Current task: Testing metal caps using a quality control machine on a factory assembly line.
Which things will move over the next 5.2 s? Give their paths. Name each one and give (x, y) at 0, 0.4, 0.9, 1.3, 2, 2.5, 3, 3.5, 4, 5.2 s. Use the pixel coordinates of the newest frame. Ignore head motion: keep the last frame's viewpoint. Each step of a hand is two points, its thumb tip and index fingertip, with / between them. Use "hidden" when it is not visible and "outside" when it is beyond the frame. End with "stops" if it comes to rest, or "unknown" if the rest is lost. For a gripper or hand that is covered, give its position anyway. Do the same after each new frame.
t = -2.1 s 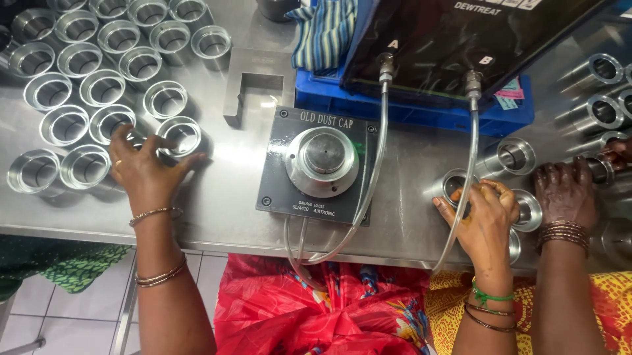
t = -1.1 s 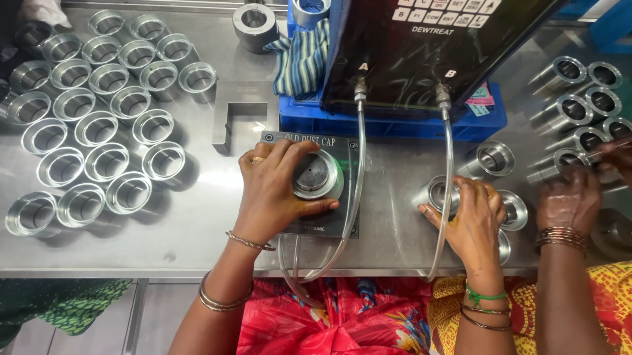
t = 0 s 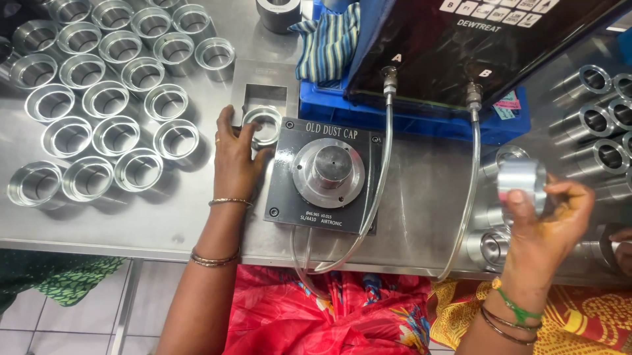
shiny metal cap: (263, 126) (262, 114) (262, 125) (198, 173) (133, 149) (120, 156) stops
shiny metal cap: (520, 185) (345, 164) (332, 166) (332, 166) (332, 166) (336, 166) (335, 169) (236, 138) (259, 134) (259, 126)
shiny metal cap: (493, 248) (493, 248) (493, 248) (489, 246) (446, 211) (448, 212) (446, 212) (450, 212) (447, 212) (328, 168)
left hand: (272, 155)/(260, 129) (261, 137)/(244, 117) (273, 147)/(256, 134) (226, 180)/(185, 172) (161, 158)/(132, 166) (355, 200)/(339, 142) (352, 201)/(339, 148) (262, 155)/(235, 140) (265, 153)/(263, 127) (276, 144)/(261, 139)
right hand: (514, 190)/(553, 188) (321, 192)/(357, 155) (358, 194)/(392, 150) (469, 247)/(491, 248) (423, 225)/(456, 200) (422, 224)/(456, 197) (421, 224)/(457, 197) (423, 224)/(458, 198) (422, 224)/(457, 199) (311, 202)/(345, 145)

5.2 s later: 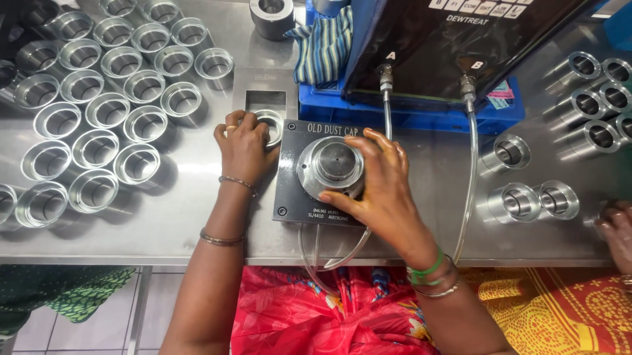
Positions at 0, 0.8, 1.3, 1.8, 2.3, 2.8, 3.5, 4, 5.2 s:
shiny metal cap: (266, 128) (174, 168) (174, 168) (174, 168) (174, 168) (174, 168) (174, 168) (174, 168) (165, 147)
shiny metal cap: (335, 164) (332, 165) (338, 167) (297, 127) (256, 133) (263, 137) (263, 115) (211, 188) (130, 186)
shiny metal cap: (515, 203) (463, 195) (460, 197) (459, 196) (463, 200) (504, 182) (338, 167) stops
shiny metal cap: (556, 200) (556, 200) (556, 200) (556, 200) (556, 200) (556, 200) (556, 200) (495, 212) (495, 219)
left hand: (282, 146)/(267, 141) (296, 166)/(276, 139) (356, 198)/(343, 141) (337, 159)/(302, 105) (279, 142)/(256, 133) (279, 158)/(270, 142) (269, 140)/(264, 131) (236, 194)/(209, 166) (160, 194)/(169, 171)
right hand: (320, 196)/(351, 140) (437, 207)/(456, 199) (436, 210)/(455, 197) (437, 207)/(470, 183) (439, 207)/(474, 186) (481, 183)/(513, 168) (322, 192)/(344, 141) (468, 208)/(490, 196) (460, 222)/(482, 216)

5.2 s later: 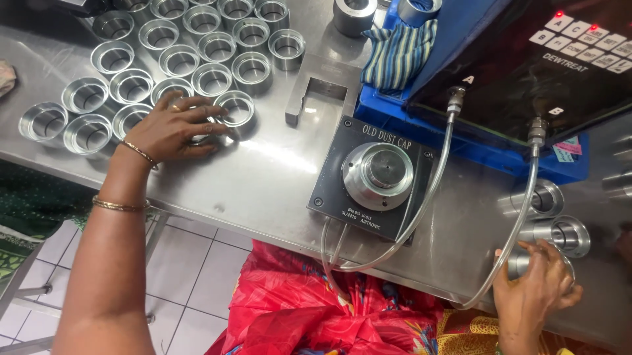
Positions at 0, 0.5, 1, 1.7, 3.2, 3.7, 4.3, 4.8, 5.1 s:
shiny metal cap: (383, 171) (383, 170) (382, 177) (295, 144) (239, 156) (221, 171) stops
shiny metal cap: (533, 264) (533, 261) (541, 261) (534, 258) (428, 178) (403, 167) (403, 167) (407, 173) (410, 173)
shiny metal cap: (565, 237) (565, 237) (565, 237) (565, 237) (565, 237) (565, 237) (565, 237) (527, 265) (507, 266)
left hand: (217, 151)/(230, 132) (394, 211)/(393, 149) (406, 211)/(412, 150) (314, 171)/(305, 141) (270, 157)/(264, 147) (362, 232)/(355, 184) (381, 226)/(371, 169) (413, 195)/(404, 142) (404, 202)/(412, 157)
right hand: (493, 257)/(518, 257) (505, 258)/(530, 251) (505, 256)/(554, 249) (500, 252)/(549, 246) (394, 189)/(439, 142) (380, 215)/(426, 154) (424, 241)/(443, 222) (497, 267)/(528, 263) (474, 262)/(524, 250)

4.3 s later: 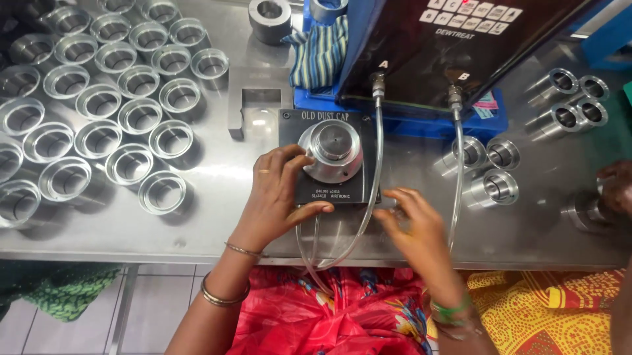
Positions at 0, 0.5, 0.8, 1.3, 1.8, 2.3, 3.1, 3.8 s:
shiny metal cap: (334, 144) (340, 151) (341, 150) (352, 146) (297, 109) (263, 149) (261, 117) (234, 168)
shiny metal cap: (497, 187) (478, 211) (462, 217) (475, 212) (415, 158) (337, 146) (336, 151) (336, 151)
shiny metal cap: hidden hidden hidden hidden hidden (503, 203) (505, 209) (469, 208)
left hand: (333, 206)/(309, 155) (354, 171)/(333, 124) (347, 179)/(343, 136) (369, 178)/(359, 124) (333, 141)/(304, 102) (283, 165)/(263, 151) (279, 143)/(268, 127) (259, 191)/(233, 169)
right hand: (378, 211)/(391, 190) (453, 220)/(477, 209) (432, 221)/(470, 198) (445, 214)/(481, 195) (379, 174)/(418, 124) (314, 171)/(333, 123) (443, 203)/(455, 196) (442, 214)/(482, 192)

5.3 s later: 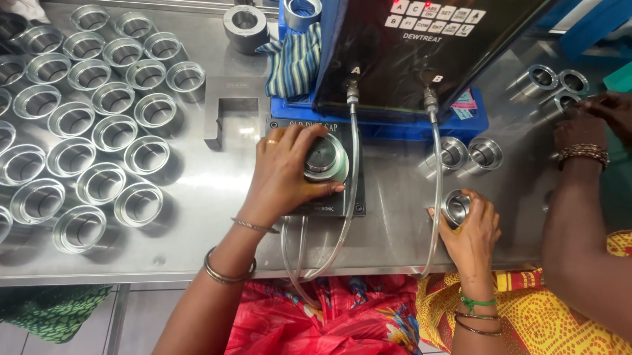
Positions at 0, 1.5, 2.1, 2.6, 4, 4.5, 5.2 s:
shiny metal cap: (322, 157) (235, 121) (231, 130) (208, 187) (122, 189) (111, 187) (111, 187)
shiny metal cap: (457, 207) (460, 207) (461, 205) (469, 206) (326, 157) (325, 158) (312, 124)
shiny metal cap: (448, 155) (448, 155) (448, 155) (448, 155) (448, 155) (443, 181) (442, 179)
left hand: (340, 186)/(322, 129) (251, 149)/(234, 125) (259, 162)/(231, 145) (242, 203)/(215, 198) (178, 176)/(152, 176) (334, 186)/(319, 141) (335, 161)/(301, 110)
right hand: (430, 212)/(466, 191) (428, 212)/(466, 191) (427, 212)/(465, 191) (434, 213)/(470, 192) (450, 165)/(467, 152) (416, 219)/(446, 197) (418, 215)/(440, 192)

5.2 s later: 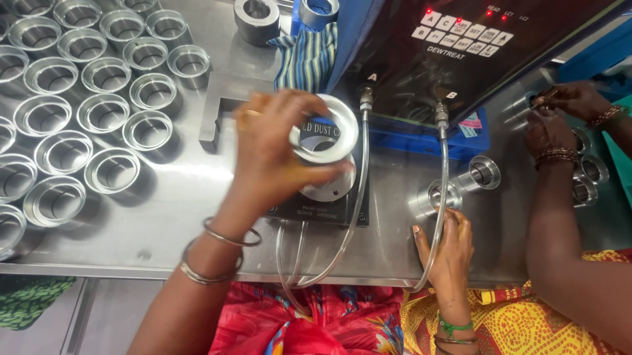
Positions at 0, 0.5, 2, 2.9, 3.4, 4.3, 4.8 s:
shiny metal cap: (324, 129) (240, 176) (164, 193) (152, 190) stops
shiny metal cap: (441, 196) (431, 223) (478, 216) (325, 163) (329, 165) (322, 140) (229, 174)
shiny metal cap: hidden hidden hidden hidden (453, 224) (435, 239) (433, 238)
left hand: (350, 170)/(322, 116) (257, 206)/(238, 175) (191, 214)/(167, 183) (219, 191)/(212, 179) (346, 192)/(318, 137) (342, 178)/(320, 130) (250, 194)/(230, 171)
right hand: (415, 230)/(439, 208) (410, 235)/(440, 224) (470, 223)/(499, 224) (422, 164)/(446, 150) (431, 213)/(455, 198) (409, 241)/(440, 219) (409, 239)/(441, 218)

